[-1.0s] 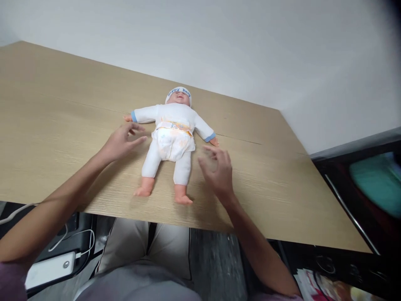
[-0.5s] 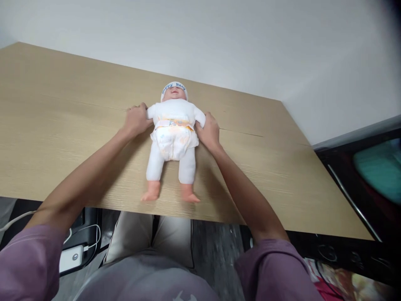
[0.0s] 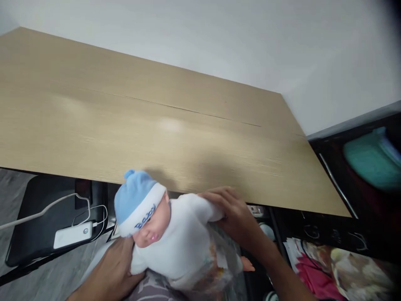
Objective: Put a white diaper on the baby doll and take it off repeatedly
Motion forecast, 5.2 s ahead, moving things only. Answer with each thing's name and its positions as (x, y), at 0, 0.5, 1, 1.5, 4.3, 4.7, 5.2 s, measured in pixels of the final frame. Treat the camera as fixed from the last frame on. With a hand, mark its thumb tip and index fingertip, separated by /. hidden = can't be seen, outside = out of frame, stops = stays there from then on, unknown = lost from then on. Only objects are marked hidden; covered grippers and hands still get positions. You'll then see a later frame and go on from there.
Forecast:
baby doll in white outfit: (187, 247) (167, 246) (171, 255) (172, 259) (159, 261) (158, 262) (157, 256)
white diaper: (216, 266) (216, 266) (186, 285) outside (190, 232) (186, 225) (187, 211)
left hand: (138, 260)/(144, 236) (134, 259)/(129, 247) (180, 263)/(185, 246) (176, 268)/(174, 265) (185, 289)/(193, 270) stops
right hand: (213, 206)/(199, 197) (181, 214)/(173, 201) (188, 229)/(186, 231) (176, 242)/(169, 235) (201, 194)/(202, 190) (174, 208)/(176, 196) (186, 218)/(196, 208)

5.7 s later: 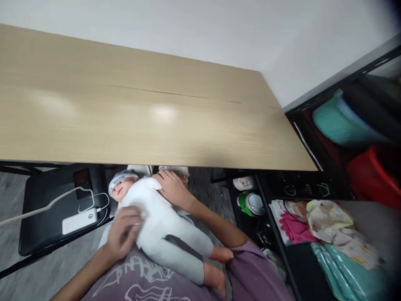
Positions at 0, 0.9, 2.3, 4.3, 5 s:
baby doll in white outfit: (155, 222) (170, 204) (165, 108) (162, 82) (162, 82)
white diaper: (177, 176) (177, 176) (177, 176) (177, 176) (183, 212)
left hand: (136, 228)/(141, 221) (137, 194)/(133, 184) (140, 101)/(129, 97) (167, 200)/(167, 198) (178, 219)/(178, 200)
right hand: (157, 184)/(153, 180) (199, 181)/(196, 169) (186, 106)/(193, 105) (188, 184)/(188, 182) (187, 212)/(191, 201)

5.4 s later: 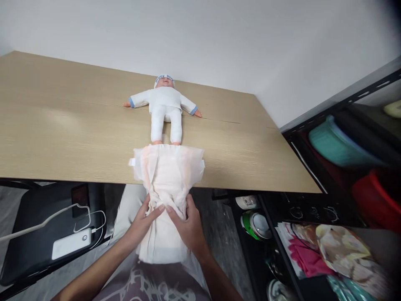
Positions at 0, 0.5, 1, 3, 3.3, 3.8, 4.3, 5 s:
baby doll in white outfit: (165, 106) (165, 106) (165, 106) (163, 96) (165, 103) (163, 123) stops
white diaper: (167, 201) (166, 202) (165, 186) (164, 136) (164, 138) (164, 138) (163, 135) (164, 107)
left hand: (164, 203)/(162, 191) (167, 208)/(163, 202) (150, 182)/(147, 187) (179, 116)/(184, 104) (175, 133)/(178, 120) (137, 142)/(154, 138) (154, 147)/(156, 140) (159, 91)/(157, 100)
right hand: (168, 205)/(173, 198) (162, 184)/(166, 166) (153, 178)/(158, 159) (170, 125)/(170, 120) (173, 131)/(175, 112) (186, 143)/(176, 141) (176, 148)/(172, 140) (174, 94)/(172, 102)

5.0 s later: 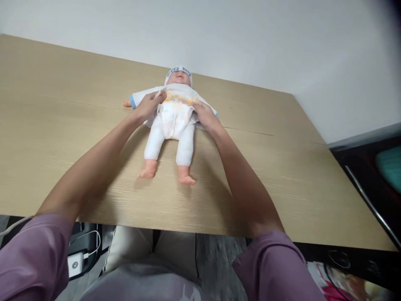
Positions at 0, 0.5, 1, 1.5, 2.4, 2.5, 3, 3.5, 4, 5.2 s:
white diaper: (175, 115) (175, 143) (176, 146) (178, 146) (176, 153) (173, 154) (158, 152) (160, 153) (161, 152) (172, 148)
left hand: (170, 91)/(166, 102) (163, 113)/(153, 128) (201, 138)/(196, 130) (196, 148)/(196, 129) (189, 140)/(192, 105) (170, 130)/(170, 110) (140, 144)/(133, 143) (160, 123)/(154, 134) (162, 124)/(154, 128) (169, 158)/(160, 158)
right hand: (190, 96)/(186, 104) (196, 124)/(194, 129) (203, 143)/(206, 145) (207, 140)/(212, 150) (197, 146)/(188, 132) (198, 144)/(189, 131) (157, 131)/(155, 123) (155, 132)/(157, 111) (164, 124)/(159, 113) (176, 160)/(175, 161)

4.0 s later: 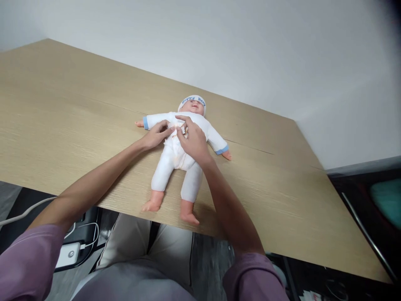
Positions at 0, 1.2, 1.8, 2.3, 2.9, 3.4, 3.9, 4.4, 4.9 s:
baby doll in white outfit: (184, 142) (184, 142) (184, 142) (184, 142) (184, 142) (187, 132) (194, 150) outside (160, 291)
white diaper: (180, 149) (187, 146) (185, 145) (185, 147) (187, 146) outside stops
left hand: (178, 128)/(169, 131) (180, 159)/(171, 158) (179, 158)/(168, 148) unknown
right hand: (179, 129)/(176, 119) (186, 162)/(184, 163) (187, 162)/(194, 159) (186, 161)/(189, 164) (194, 160)/(194, 161) (214, 144)/(223, 135) (218, 138)/(219, 131) (196, 268)/(183, 250) (184, 259)/(181, 249)

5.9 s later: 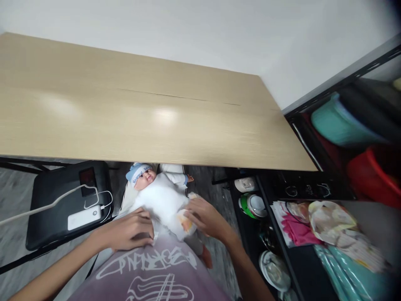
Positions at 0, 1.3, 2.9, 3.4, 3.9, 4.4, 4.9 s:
baby doll in white outfit: (165, 207) (160, 205) (157, 209) (158, 209) (158, 209) (158, 209) (156, 212)
white diaper: (184, 223) (194, 193) hidden hidden (179, 189) stops
left hand: (154, 239)/(151, 243) (180, 214)/(183, 202) (181, 227)/(179, 214) (182, 228)/(180, 214) (182, 228)/(179, 214) (182, 230)/(180, 214) (128, 214)/(126, 204)
right hand: (184, 213)/(183, 216) (198, 200)/(197, 202) unknown

